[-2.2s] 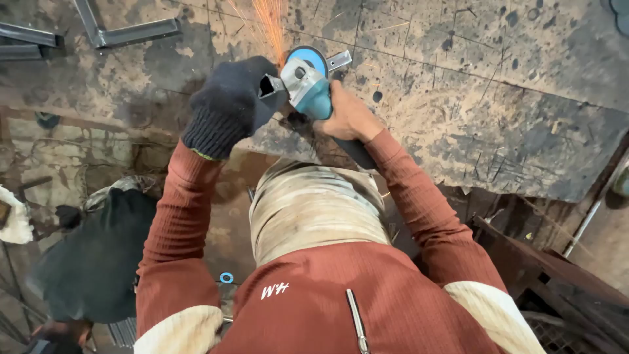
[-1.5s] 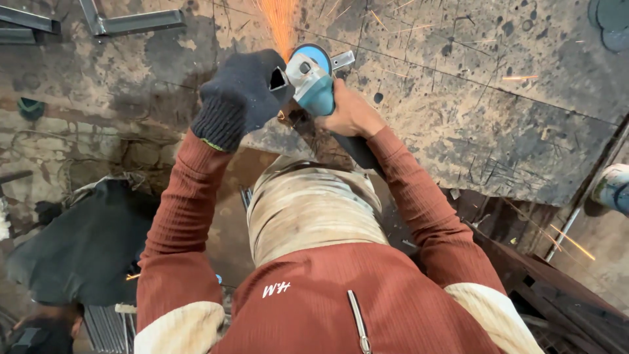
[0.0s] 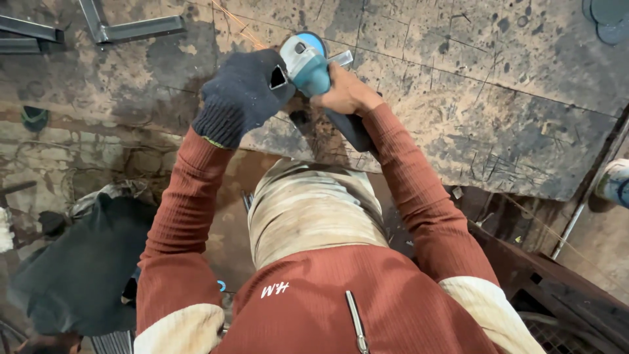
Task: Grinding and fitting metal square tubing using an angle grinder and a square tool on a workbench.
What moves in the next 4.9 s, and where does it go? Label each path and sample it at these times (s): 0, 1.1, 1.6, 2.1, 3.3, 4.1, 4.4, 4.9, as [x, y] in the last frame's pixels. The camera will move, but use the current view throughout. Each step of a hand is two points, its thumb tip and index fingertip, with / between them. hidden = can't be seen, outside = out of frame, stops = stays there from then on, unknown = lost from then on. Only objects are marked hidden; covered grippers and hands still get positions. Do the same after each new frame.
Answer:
blue angle grinder: [314, 81] [329, 109] [326, 110] [330, 108] [338, 110] [323, 88] [330, 86] [326, 95]
L-shaped square metal tube: [282, 78] [279, 76] [281, 72] [284, 67] [277, 104] stops
left hand: [292, 89]/[281, 70] [257, 15]/[257, 16] unknown
right hand: [315, 104]/[326, 71] [325, 132]/[336, 102] [321, 132]/[333, 100] [322, 129]/[336, 96] [338, 130]/[341, 99] [323, 111]/[327, 74] [326, 110]/[336, 78] [322, 116]/[328, 85]

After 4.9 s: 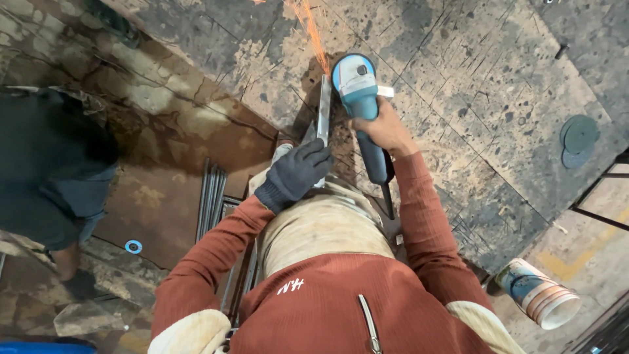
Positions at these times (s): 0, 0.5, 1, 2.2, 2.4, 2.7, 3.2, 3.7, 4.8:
blue angle grinder: [363, 107] [371, 132] [358, 155] [356, 151] [350, 150] [348, 156] [349, 153] [359, 154] [365, 149]
L-shaped square metal tube: [325, 93] [326, 94] [324, 93] [327, 95] [323, 95] [325, 95] [324, 97] [325, 94] [313, 91]
left hand: [322, 168]/[330, 159] [314, 165]/[324, 153] [316, 180]/[311, 168] [324, 176]/[316, 175] [322, 176]/[312, 176] [322, 177]/[313, 178] [322, 177]/[314, 177] [326, 175]/[320, 183] [298, 162]/[305, 172]
right hand: [353, 124]/[364, 100] [363, 150]/[373, 126] [356, 171]/[358, 150] [354, 168]/[349, 148] [346, 165]/[350, 143] [344, 175]/[347, 152] [347, 169]/[350, 146] [363, 166]/[352, 151] [367, 164]/[358, 149]

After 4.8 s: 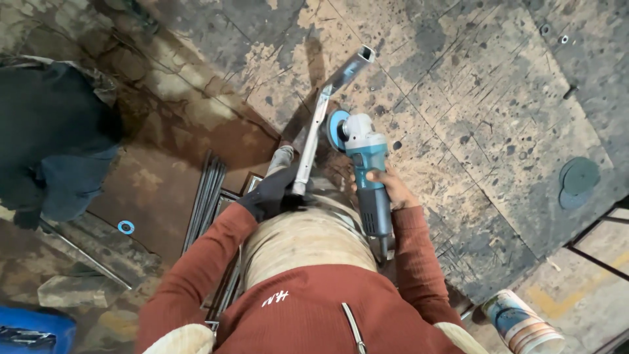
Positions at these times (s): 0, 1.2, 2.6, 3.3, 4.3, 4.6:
blue angle grinder: [369, 162] [430, 204] [421, 209] [422, 214] [348, 129] [349, 123]
L-shaped square metal tube: [323, 98] [342, 78] [328, 70] [348, 86] [391, 96] [392, 97]
left hand: [300, 167]/[306, 177] [357, 166]/[353, 178] [345, 115]/[353, 104] [330, 106]/[321, 84] [330, 101]/[331, 76] [332, 102]/[331, 81]
right hand: [369, 178]/[361, 161] [415, 214]/[416, 198] [406, 216]/[415, 200] [405, 217]/[414, 203] [335, 145]/[358, 117] [337, 138]/[361, 119]

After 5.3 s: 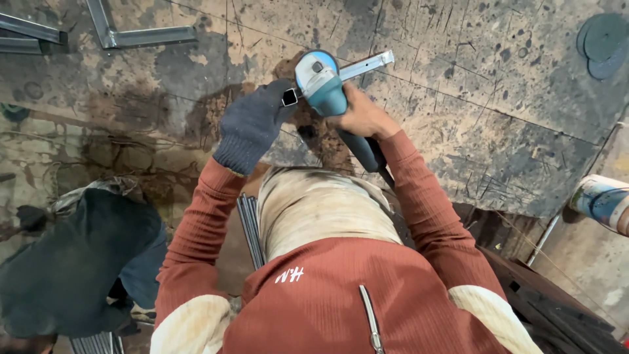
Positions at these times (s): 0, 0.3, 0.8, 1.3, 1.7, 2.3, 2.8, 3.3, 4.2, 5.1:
blue angle grinder: [328, 99] [323, 98] [331, 112] [321, 101] [329, 125] [325, 114] [370, 120] [400, 95] [408, 74] [357, 100]
L-shaped square metal tube: [349, 71] [343, 72] [344, 68] [335, 70] [292, 80] [280, 84] [293, 92] [314, 83] [320, 81] [306, 88]
left hand: [295, 108]/[287, 88] [295, 101]/[288, 83] [290, 87]/[279, 75] [287, 85]/[277, 67] [270, 40]/[260, 26] [268, 32]/[255, 13] [278, 53]/[264, 34] [301, 109]/[290, 89] [304, 110]/[289, 95] [301, 106]/[289, 88]
right hand: [328, 122]/[334, 82] [323, 123]/[331, 87] [330, 135]/[338, 102] [316, 122]/[328, 89] [330, 146]/[337, 115] [326, 134]/[331, 102] [363, 145]/[370, 116] [387, 114]/[399, 91] [400, 89]/[407, 69] [355, 121]/[358, 86]

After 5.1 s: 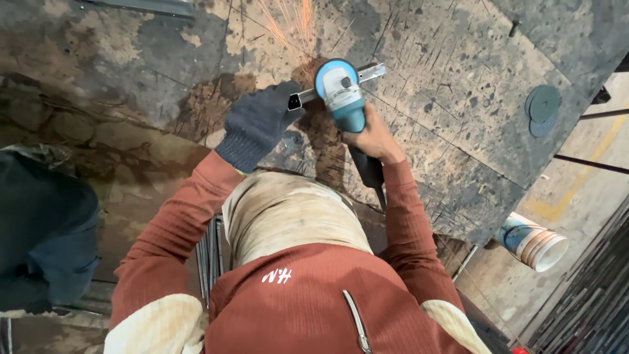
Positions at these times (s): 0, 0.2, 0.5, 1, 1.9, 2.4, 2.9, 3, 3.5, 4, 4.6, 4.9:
blue angle grinder: [349, 115] [359, 107] [339, 118] [404, 114] [341, 127] [335, 120] [343, 128] [343, 129] [342, 134] [387, 175] [374, 174] [383, 158]
L-shaped square metal tube: [310, 95] [319, 92] [304, 99] [308, 102] [297, 108] [296, 108] [294, 107] [292, 107] [294, 103] [336, 109] [313, 128] [313, 129]
left hand: [301, 112]/[292, 92] [303, 110]/[292, 96] [302, 113]/[295, 93] [315, 141]/[302, 120] [311, 157]/[318, 152] [309, 157]/[320, 149] [311, 154]/[320, 144] [310, 153]/[319, 143] [314, 148]/[316, 125] [318, 129]/[316, 111] [288, 158]/[285, 144] [288, 160]/[284, 146]
right hand: [345, 135]/[351, 102] [350, 125]/[361, 93] [334, 141]/[344, 107] [390, 128]/[403, 106] [337, 148]/[345, 117] [333, 142]/[336, 103] [342, 150]/[343, 117] [341, 150]/[346, 118] [337, 153]/[345, 117] [374, 190]/[392, 171] [363, 190]/[377, 170] [374, 172]/[385, 155]

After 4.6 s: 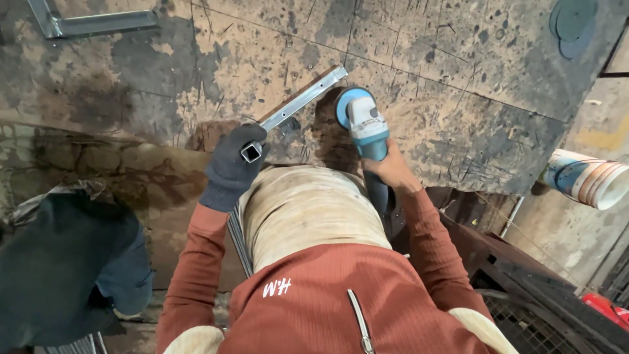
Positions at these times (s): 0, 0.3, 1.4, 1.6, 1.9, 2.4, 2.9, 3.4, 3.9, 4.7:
blue angle grinder: [371, 144] [378, 125] [383, 130] [377, 137] [362, 129] [357, 131] [353, 131] [345, 135] [341, 132] [338, 136]
L-shaped square metal tube: [287, 110] [288, 111] [284, 110] [278, 110] [274, 109] [273, 108] [273, 107] [269, 108] [270, 107] [274, 113]
left hand: [269, 147]/[259, 134] [270, 149]/[260, 136] [268, 149]/[261, 141] [257, 148]/[249, 140] [254, 146]/[245, 140] [254, 144]/[246, 138] [255, 145]/[247, 137] [254, 144]/[244, 136] [255, 143]/[246, 135] [259, 148]/[249, 141]
right hand: [362, 164]/[376, 139] [369, 143]/[380, 121] [375, 147]/[392, 127] [367, 157]/[381, 133] [355, 150]/[365, 127] [350, 148]/[362, 122] [345, 153]/[357, 126] [342, 155]/[347, 129] [336, 155]/[342, 129] [335, 158]/[337, 126]

